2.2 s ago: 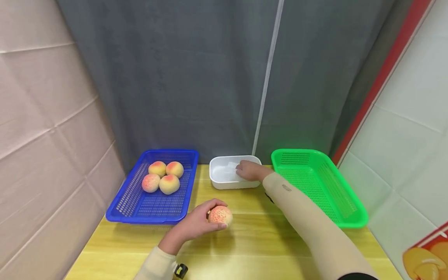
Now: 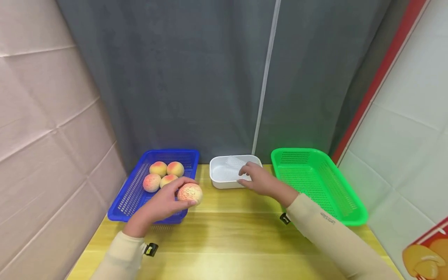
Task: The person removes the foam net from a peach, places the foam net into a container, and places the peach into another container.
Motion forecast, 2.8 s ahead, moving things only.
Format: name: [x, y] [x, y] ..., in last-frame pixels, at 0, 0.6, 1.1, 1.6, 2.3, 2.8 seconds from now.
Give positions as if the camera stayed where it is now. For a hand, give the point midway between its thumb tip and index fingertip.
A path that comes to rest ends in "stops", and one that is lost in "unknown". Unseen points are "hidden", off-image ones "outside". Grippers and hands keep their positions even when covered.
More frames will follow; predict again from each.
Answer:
speckled yellow-pink peach: [190, 194] [185, 192] [166, 189] [155, 189] [150, 190] [149, 195]
left hand: [196, 195] [189, 193] [169, 190] [159, 191] [152, 191] [151, 197]
right hand: [239, 180] [242, 206] [239, 214] [241, 218] stops

